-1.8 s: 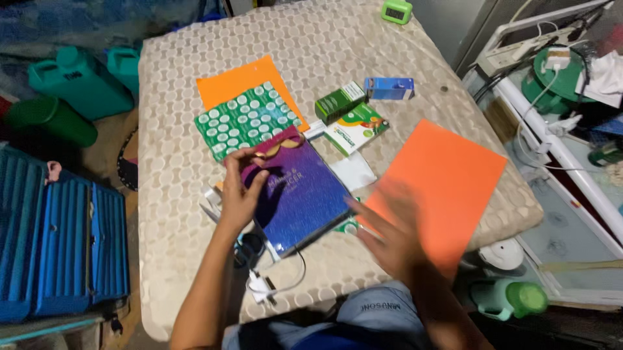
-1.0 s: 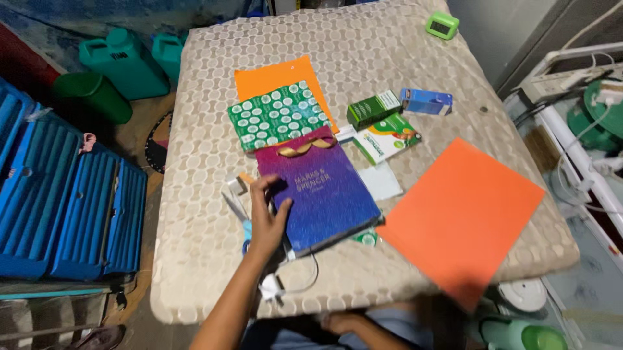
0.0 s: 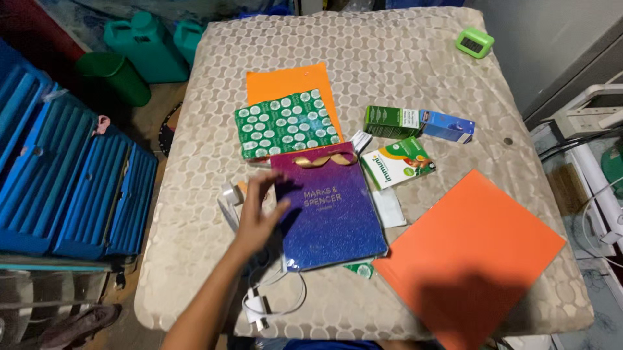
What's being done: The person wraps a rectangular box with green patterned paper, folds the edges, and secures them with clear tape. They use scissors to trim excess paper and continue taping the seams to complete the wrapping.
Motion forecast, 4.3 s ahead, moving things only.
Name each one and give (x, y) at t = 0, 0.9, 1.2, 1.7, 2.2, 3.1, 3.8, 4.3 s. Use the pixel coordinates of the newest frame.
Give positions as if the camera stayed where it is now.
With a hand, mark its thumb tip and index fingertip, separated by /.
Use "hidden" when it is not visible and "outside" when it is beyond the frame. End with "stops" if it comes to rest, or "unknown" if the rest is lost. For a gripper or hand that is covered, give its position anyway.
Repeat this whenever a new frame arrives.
purple and blue gift bag: (327, 207) (326, 207) (336, 206) (326, 157) (331, 157) (331, 151) (334, 149) (332, 164)
large green patterned wrapping sheet: hidden hidden (323, 239) (334, 204) (328, 194) (330, 188) (328, 183) (324, 198)
green patterned paper strip: (359, 268) (359, 268) (359, 268) (359, 268) (359, 268) (309, 234) (310, 237) (309, 239)
white paper piece: (388, 208) (388, 208) (388, 208) (388, 208) (388, 208) (388, 208) (364, 224) (346, 253)
left hand: (290, 201)/(276, 172) (256, 155)/(243, 130) (255, 177)/(227, 139) (256, 163)/(212, 136) (266, 150)/(226, 121) (286, 149)/(240, 115) (272, 150)/(236, 114) (303, 161)/(290, 131)
right hand: (427, 252)/(425, 236) (374, 249)/(366, 225) (409, 197)/(399, 185) (408, 156)/(396, 145) (388, 166)/(401, 135) (341, 266)/(334, 238) (353, 269)/(345, 246) (350, 187)/(347, 176)

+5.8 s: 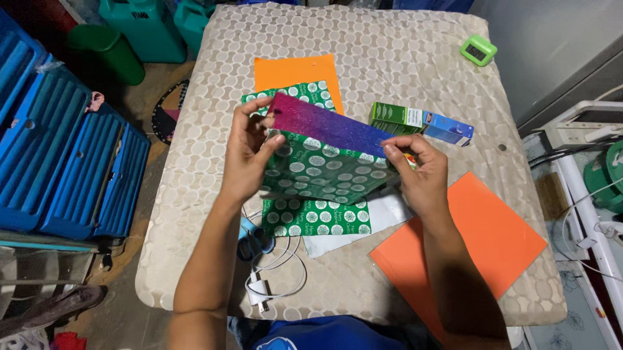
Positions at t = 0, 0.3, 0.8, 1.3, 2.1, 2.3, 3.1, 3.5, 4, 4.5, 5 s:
purple and blue gift bag: (329, 129) (337, 124) (323, 103) (322, 100) (328, 111) (327, 112) (339, 126) (332, 137) (336, 141) stops
large green patterned wrapping sheet: (326, 170) (324, 170) (300, 146) (300, 145) (308, 156) (309, 158) (329, 172) (326, 175) stops
left hand: (284, 141)/(268, 101) (296, 135)/(288, 85) (269, 94)/(262, 56) (272, 98)/(265, 67) (272, 108)/(267, 92) (271, 114)/(265, 99) (288, 137)/(282, 122) (289, 157)/(285, 141) (313, 160)/(310, 143) (315, 156)/(309, 151) (307, 149)/(305, 150)
right hand: (388, 148)/(385, 146) (389, 151)/(387, 145) (377, 167)/(388, 146) (370, 161)/(382, 137) (381, 157)/(404, 134) (383, 157)/(410, 134) (376, 155)/(397, 129) (363, 167)/(378, 136) (356, 167)/(362, 136) (358, 169)/(366, 141) (355, 169)/(364, 141)

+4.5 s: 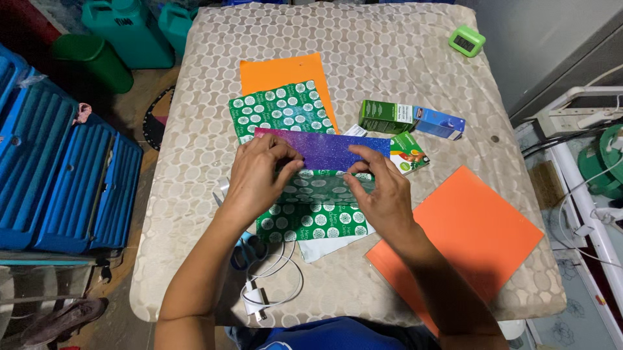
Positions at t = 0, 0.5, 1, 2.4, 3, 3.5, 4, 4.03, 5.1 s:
left hand: (302, 165)/(296, 160) (295, 158)/(293, 158) (297, 156)/(295, 156) (284, 167)/(299, 164) (299, 163)/(301, 156) (293, 164)/(300, 157) (296, 164)/(301, 153) (296, 163)/(301, 153) (289, 179)/(301, 160)
right hand: (347, 176)/(353, 147) (344, 176)/(351, 148) (345, 176)/(353, 148) (346, 179)/(354, 154) (345, 181)/(352, 158) (346, 181)/(352, 159) (345, 183)/(350, 160) (345, 183)/(350, 161) (342, 189)/(343, 169)

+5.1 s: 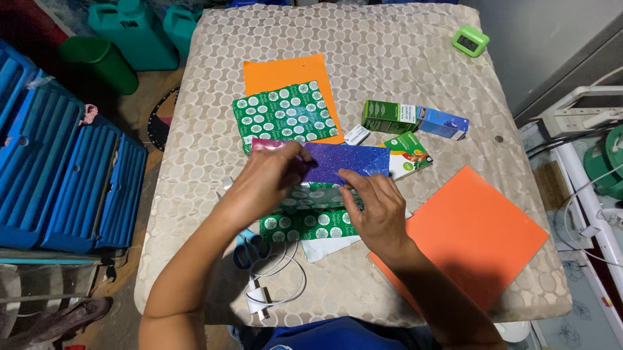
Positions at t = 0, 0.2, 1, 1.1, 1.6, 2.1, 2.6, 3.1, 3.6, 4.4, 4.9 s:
left hand: (289, 179)/(302, 160) (293, 179)/(308, 166) (288, 180)/(303, 164) (293, 178)/(307, 164) (305, 176)/(314, 175) (296, 182)/(310, 161) (301, 176)/(307, 145) (305, 174)/(304, 145) (301, 168)/(301, 148) (292, 175)/(309, 158) (294, 174)/(310, 166)

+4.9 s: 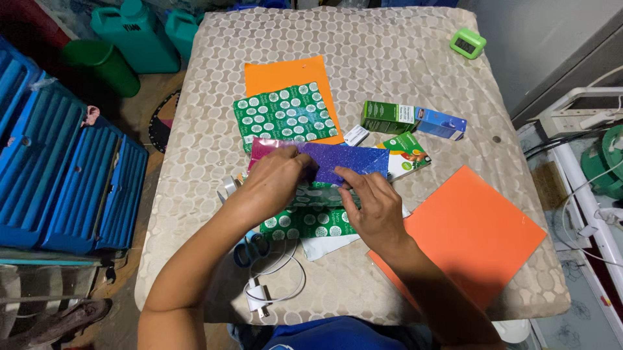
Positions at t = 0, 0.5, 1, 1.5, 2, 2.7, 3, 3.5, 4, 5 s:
purple and blue gift bag: (326, 162) (325, 162) (325, 163) (326, 163) (324, 160) (319, 142) stops
large green patterned wrapping sheet: (317, 195) (317, 195) (318, 194) (311, 193) (311, 190) (314, 195) (316, 196) (323, 191) (318, 183) (330, 188)
left hand: (294, 173)/(310, 165) (305, 181)/(305, 173) (292, 174)/(297, 166) (302, 168)/(305, 173) (299, 163)/(304, 169) (315, 186)/(312, 182) (308, 191)/(307, 186) (315, 184)/(317, 174) (312, 172)/(311, 167) (316, 175)/(315, 172)
right hand: (342, 191)/(340, 167) (342, 191)/(342, 167) (342, 190)/(340, 166) (343, 191)/(341, 168) (344, 186)/(348, 149) (322, 180)/(328, 134) (329, 180)/(334, 136) (334, 176)/(338, 132) (330, 182)/(341, 132) (336, 173)/(335, 131)

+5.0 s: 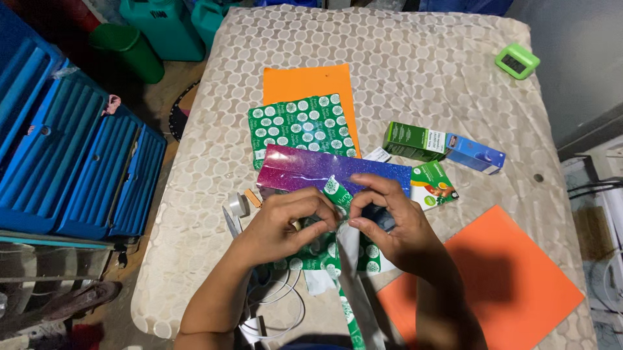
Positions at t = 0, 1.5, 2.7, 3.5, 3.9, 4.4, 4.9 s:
large green patterned wrapping sheet: (343, 243) (357, 245) (352, 259) stops
left hand: (329, 226)/(328, 222) (285, 203)/(324, 167) (337, 221)/(344, 175) (334, 219)/(338, 177) (335, 224)/(343, 189) (328, 222)/(346, 198) (318, 215)/(331, 198)
right hand: (351, 224)/(355, 179) (386, 222)/(386, 206) (360, 225)/(355, 215) (343, 221)/(349, 205) (346, 225)/(356, 198) (353, 216)/(357, 206) (376, 197)/(377, 194)

